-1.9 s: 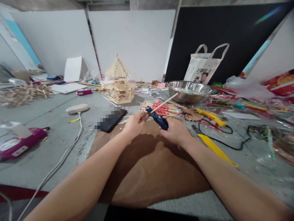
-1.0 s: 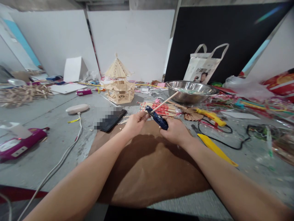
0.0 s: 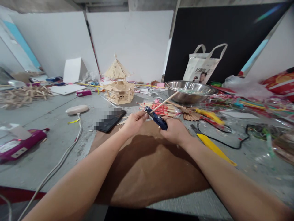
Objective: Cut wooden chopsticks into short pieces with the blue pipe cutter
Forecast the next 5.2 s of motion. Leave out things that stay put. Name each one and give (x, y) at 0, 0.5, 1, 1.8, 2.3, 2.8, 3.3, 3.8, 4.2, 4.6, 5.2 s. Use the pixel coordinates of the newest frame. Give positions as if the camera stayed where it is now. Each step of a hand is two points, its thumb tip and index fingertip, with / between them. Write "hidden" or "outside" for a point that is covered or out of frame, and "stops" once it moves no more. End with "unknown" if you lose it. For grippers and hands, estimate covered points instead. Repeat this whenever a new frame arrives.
blue pipe cutter: (158, 120) (158, 120) (158, 121) (159, 121) (158, 121) (159, 121) (158, 122) (158, 122) (158, 121) (161, 127) (163, 135)
long bare wooden chopstick: (164, 103) (163, 103) (162, 103) (163, 103) (163, 103) (163, 103) (165, 106) (165, 105) (165, 103) (159, 110) (157, 116)
left hand: (149, 115)/(149, 119) (149, 115)/(149, 120) (147, 116)/(147, 119) (148, 115)/(146, 122) (149, 115)/(147, 120) (149, 115)/(148, 121) (148, 118)/(150, 118) (149, 118)/(151, 119) (150, 116)/(151, 120) (149, 119)/(149, 124) (146, 124)/(146, 127)
right hand: (161, 129)/(160, 123) (161, 129)/(160, 122) (161, 129)/(160, 124) (161, 130)/(160, 125) (161, 129)/(160, 123) (161, 130)/(160, 123) (162, 131)/(160, 123) (162, 130)/(160, 123) (161, 129)/(160, 123) (160, 132)/(162, 134) (158, 135)/(160, 137)

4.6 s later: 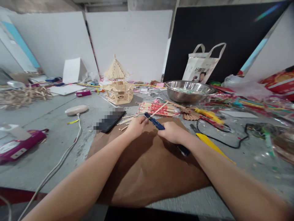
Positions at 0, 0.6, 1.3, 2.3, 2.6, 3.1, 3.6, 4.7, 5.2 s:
blue pipe cutter: (160, 127) (163, 135) (161, 124) (173, 121) (173, 121) (173, 121) (173, 121) (173, 121) (167, 125)
long bare wooden chopstick: (158, 110) (156, 116) (157, 107) (152, 121) (153, 124) (153, 124) (153, 124) (156, 134) (155, 138)
left hand: (148, 119)/(148, 124) (145, 124)/(145, 127) (148, 116)/(148, 122) (149, 123)/(145, 126) (152, 125)/(147, 128) (151, 126)/(146, 128) (152, 125)/(147, 129) (147, 121)/(144, 126) (147, 122)/(146, 126)
right hand: (159, 132)/(161, 134) (157, 135)/(159, 137) (160, 130)/(160, 128) (155, 124)/(155, 122) (155, 125)/(155, 124) (155, 126)/(155, 125) (156, 125)/(157, 127) (154, 130)/(153, 131) (164, 132)/(167, 119)

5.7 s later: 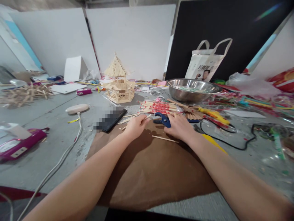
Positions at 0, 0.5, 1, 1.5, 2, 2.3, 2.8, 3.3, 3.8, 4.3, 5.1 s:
blue pipe cutter: (167, 121) (175, 108) (177, 109) (161, 116) (159, 117) stops
short wooden chopstick piece: (148, 117) (154, 126) (161, 136) (147, 113) (145, 115) stops
right hand: (167, 126)/(168, 116) (170, 112)/(175, 101) (162, 119)/(164, 113) (165, 124)/(162, 109) (165, 126)/(161, 113) (165, 127)/(160, 115) (165, 127)/(161, 117) (166, 127)/(161, 117) (167, 128)/(161, 116) (167, 128)/(162, 116) (167, 126)/(164, 121)

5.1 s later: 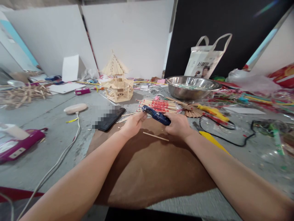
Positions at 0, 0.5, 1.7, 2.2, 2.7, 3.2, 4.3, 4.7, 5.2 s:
blue pipe cutter: (159, 117) (163, 114) (168, 115) (167, 119) (167, 116) stops
long bare wooden chopstick: (156, 136) (156, 136) (151, 124) (150, 126) (148, 125) (150, 123) (151, 124) stops
short wooden chopstick piece: (142, 115) (147, 118) (147, 120) (149, 120) (150, 117) (154, 117) (153, 119) stops
left hand: (145, 117)/(149, 114) (146, 120)/(146, 123) (151, 126)/(153, 128) (151, 127)/(152, 125) (152, 122)/(153, 124) (154, 121)/(156, 121) (154, 125)/(152, 129) (154, 125)/(150, 131) (156, 126)/(153, 133)
right hand: (165, 125)/(163, 119) (166, 122)/(167, 111) (163, 121)/(174, 111) (163, 121)/(170, 113) (156, 126)/(155, 127) (153, 125)/(152, 128) (153, 130)/(150, 131) (156, 122)/(153, 121) (153, 122)/(152, 123)

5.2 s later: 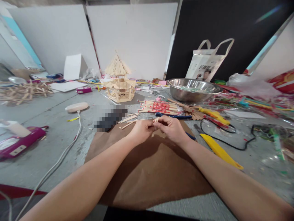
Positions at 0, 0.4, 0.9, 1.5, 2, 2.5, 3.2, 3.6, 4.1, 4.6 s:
blue pipe cutter: (169, 117) (169, 117) (169, 117) (171, 121) (174, 100) (167, 107) (158, 115) stops
long bare wooden chopstick: (153, 128) (155, 127) (158, 121) (147, 115) (148, 115) (156, 119) (143, 113) stops
short wooden chopstick piece: (156, 122) (157, 120) (160, 118) (148, 113) (150, 113) (158, 117) hidden hidden hidden hidden
left hand: (158, 127)/(154, 134) (159, 127)/(160, 131) (157, 124)/(155, 131) (147, 117)/(147, 122) (150, 117)/(150, 121) (156, 121)/(156, 126) (142, 115)/(144, 117) (142, 115)/(144, 117) stops
right hand: (155, 123)/(154, 125) (156, 122)/(155, 125) (158, 119)/(157, 123) (174, 127)/(177, 126) (172, 113)/(174, 115) unknown

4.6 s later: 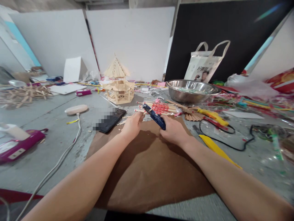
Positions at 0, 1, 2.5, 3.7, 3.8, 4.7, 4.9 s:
blue pipe cutter: (156, 118) (161, 117) (166, 122) stops
long bare wooden chopstick: (142, 115) (146, 119) (150, 141) (147, 131) (143, 127) (147, 127) (152, 131)
short wooden chopstick piece: hidden (147, 117) (152, 131) (147, 129) (144, 126) (149, 126) (154, 130)
chopstick pair in red-printed wrapper: hidden hidden (157, 105) (153, 105) (150, 107) (150, 118) (154, 121)
left hand: (143, 116)/(144, 119) (148, 120)/(147, 125) (151, 131)/(148, 132) (143, 132)/(140, 132) (139, 127)/(136, 128) (147, 128)/(146, 127) (152, 131)/(152, 129)
right hand: (162, 128)/(159, 120) (166, 127)/(162, 114) (167, 113)/(168, 112) (165, 106)/(164, 105) (163, 109)/(162, 108) (162, 118)/(163, 119) (168, 122)/(169, 123)

